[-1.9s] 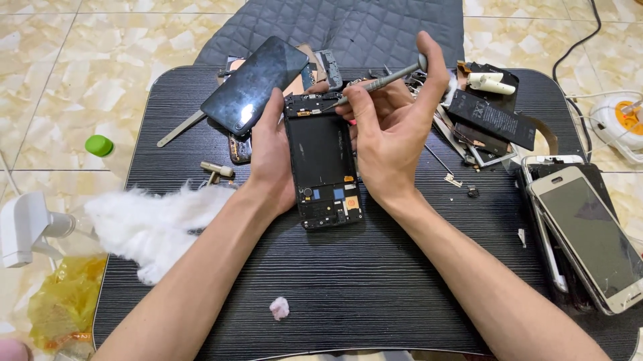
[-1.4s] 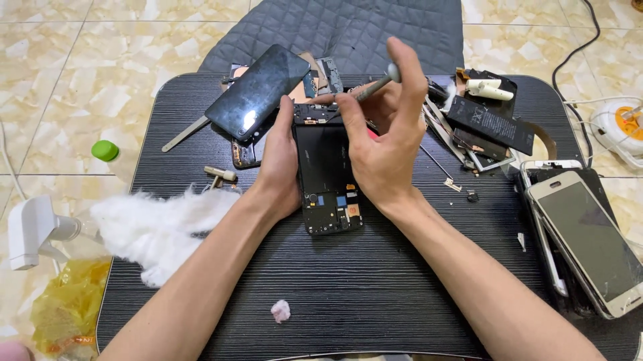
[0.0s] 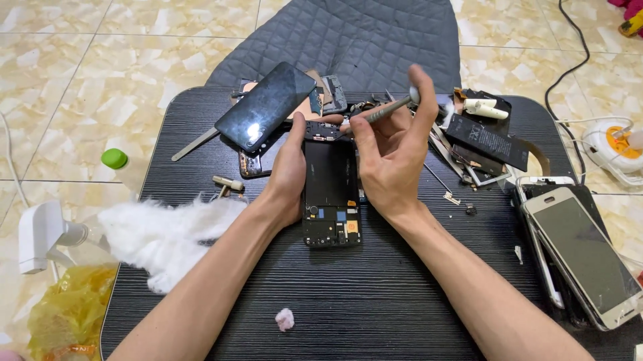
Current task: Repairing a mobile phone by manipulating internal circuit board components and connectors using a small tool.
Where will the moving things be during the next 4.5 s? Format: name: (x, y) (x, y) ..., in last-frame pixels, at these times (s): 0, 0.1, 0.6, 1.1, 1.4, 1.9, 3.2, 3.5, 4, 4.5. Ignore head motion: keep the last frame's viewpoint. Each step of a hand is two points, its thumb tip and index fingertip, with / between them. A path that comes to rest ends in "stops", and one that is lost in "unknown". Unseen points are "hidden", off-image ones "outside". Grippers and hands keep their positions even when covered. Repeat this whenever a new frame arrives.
left hand: (297, 110)/(343, 119) (300, 109)/(347, 120) (299, 111)/(350, 118) (303, 111)/(356, 129) (300, 111)/(348, 119) (298, 111)/(346, 117) (302, 111)/(350, 119) (300, 111)/(344, 122) (301, 111)/(345, 121) (304, 111)/(352, 123)
right hand: (355, 116)/(412, 69) (357, 111)/(429, 62) (350, 115)/(411, 71) stops

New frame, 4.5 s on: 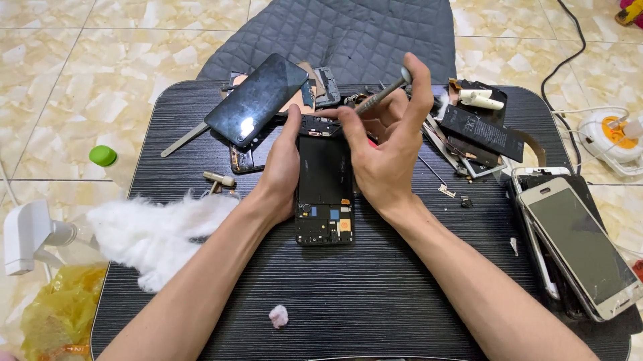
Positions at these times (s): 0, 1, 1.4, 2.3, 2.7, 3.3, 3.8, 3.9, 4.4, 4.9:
opened black phone chassis: (325, 179) (324, 179) (324, 180) (324, 179) (326, 178) (323, 175) (320, 172) (320, 172) (294, 177) (287, 193)
gray precision screwdriver: (373, 101) (373, 103) (373, 101) (374, 102) (379, 103) (405, 97) (401, 99) (401, 99) (406, 102) (398, 105)
left hand: (295, 103)/(345, 115) (293, 100)/(342, 112) (296, 100)/(344, 110) (297, 100)/(344, 114) (297, 100)/(342, 111) (290, 98)/(357, 118) (286, 97)/(354, 130) (288, 97)/(358, 130) (299, 92)/(344, 144) (310, 106)/(347, 177)
right hand: (342, 107)/(408, 60) (348, 112)/(403, 63) (347, 107)/(409, 60) (353, 114)/(408, 61) (361, 110)/(420, 60) (389, 97)/(452, 61) (384, 101)/(446, 63) (384, 102)/(446, 62) (396, 98)/(441, 64) (388, 100)/(431, 68)

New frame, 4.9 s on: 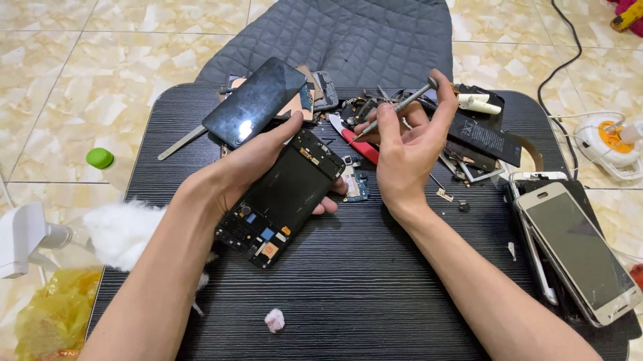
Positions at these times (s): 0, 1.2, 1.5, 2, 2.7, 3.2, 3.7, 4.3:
opened black phone chassis: (284, 197) (324, 191) stops
gray precision screwdriver: (396, 109) (380, 104) (376, 110) (375, 110) (365, 114) (368, 111) (361, 113) (362, 112)
left hand: (308, 109)/(345, 181) (307, 111)/(351, 124) (303, 111)/(349, 121) (302, 109)/(348, 122) (302, 115)/(340, 126) (301, 115)/(339, 128) (300, 115)/(338, 132) (302, 114)/(347, 139)
right hand: (386, 104)/(428, 72) (366, 100)/(421, 66) (360, 108)/(414, 72) (359, 108)/(411, 74) (339, 121)/(393, 80) (338, 120)/(399, 75) (342, 129)/(386, 76) (335, 121)/(390, 76)

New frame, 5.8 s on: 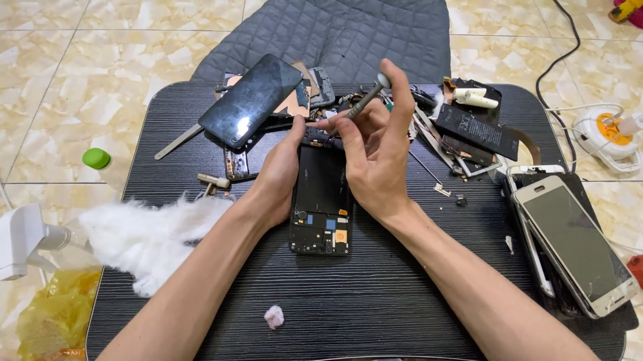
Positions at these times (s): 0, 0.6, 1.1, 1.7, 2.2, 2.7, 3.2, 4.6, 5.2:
left hand: (298, 114)/(333, 127) (287, 109)/(337, 128) (289, 104)/(339, 128) (290, 107)/(346, 129) (290, 106)/(347, 127) (293, 107)/(344, 126) (293, 107)/(343, 125) (293, 107)/(342, 129) (292, 106)/(340, 131)
right hand: (339, 117)/(383, 66) (333, 121)/(374, 67) (352, 102)/(393, 57) (341, 107)/(390, 61) (341, 109)/(387, 69) (341, 105)/(393, 62) (348, 110)/(390, 64) (340, 115)/(389, 66) (342, 118)/(391, 63)

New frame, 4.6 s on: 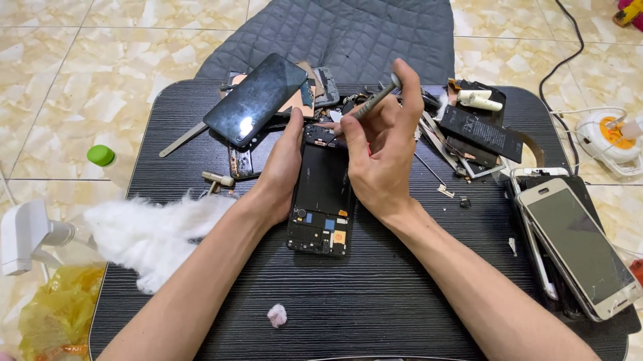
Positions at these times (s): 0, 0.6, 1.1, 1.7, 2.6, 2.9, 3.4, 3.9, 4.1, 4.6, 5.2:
opened black phone chassis: (323, 189) (325, 189) (324, 188) (325, 187) (288, 180) (291, 179) (289, 177) (284, 175) (285, 177) (290, 183) (276, 162)
gray precision screwdriver: (365, 107) (366, 108) (366, 107) (384, 107) (386, 117) (381, 122) (385, 116) (386, 116) (382, 118) (387, 109) (370, 111)
left hand: (299, 106)/(347, 129) (298, 105)/(345, 131) (298, 105)/(344, 131) (302, 105)/(349, 127) (291, 90)/(346, 128) (288, 91)/(345, 134) (289, 92)/(337, 136) (282, 92)/(331, 139) (282, 95)/(335, 135) (297, 95)/(343, 139) (260, 78)/(314, 115)
right hand: (345, 115)/(396, 66) (348, 118)/(398, 64) (345, 120)/(400, 61) (367, 102)/(427, 66) (379, 109)/(415, 72) (376, 108)/(411, 74) (380, 104)/(420, 74) (378, 103)/(418, 72) (375, 102)/(416, 72) (379, 97)/(421, 72) (364, 113)/(365, 82)

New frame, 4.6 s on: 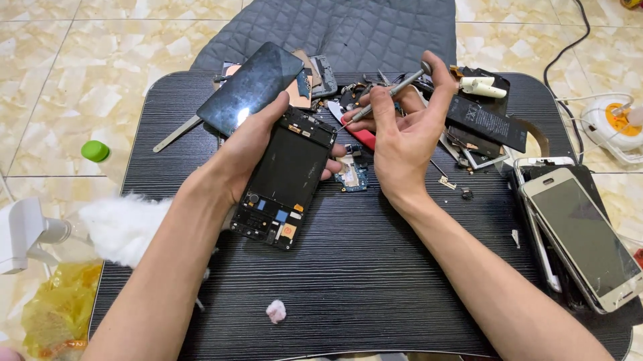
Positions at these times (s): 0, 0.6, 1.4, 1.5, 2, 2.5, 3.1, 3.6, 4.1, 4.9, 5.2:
opened black phone chassis: (286, 176) (271, 155) (264, 149) (264, 152) (271, 159) (271, 159) (275, 162) (275, 162) (276, 163) (302, 160) (307, 166)
gray precision screwdriver: (385, 97) (368, 101) (355, 133) (357, 133) (357, 136) (362, 123) (355, 135) (353, 146) (340, 155) (362, 107) (369, 97)
left hand: (291, 85)/(340, 130) (252, 67)/(309, 106) (237, 65)/(286, 87) (240, 64)/(290, 88) (257, 72)/(305, 102) (254, 74)/(302, 100) (261, 77)/(307, 104) (260, 77)/(310, 112) (261, 78)/(304, 108) (264, 82)/(320, 89) (277, 85)/(332, 95)
right hand: (376, 85)/(421, 57) (362, 102)/(362, 69) (339, 129)/(330, 102) (342, 124)/(333, 100) (344, 128)/(329, 106) (354, 119)/(341, 95) (347, 132)/(330, 111) (345, 145)/(316, 125) (332, 160)/(313, 144) (373, 89)/(386, 72) (384, 85)/(402, 71)

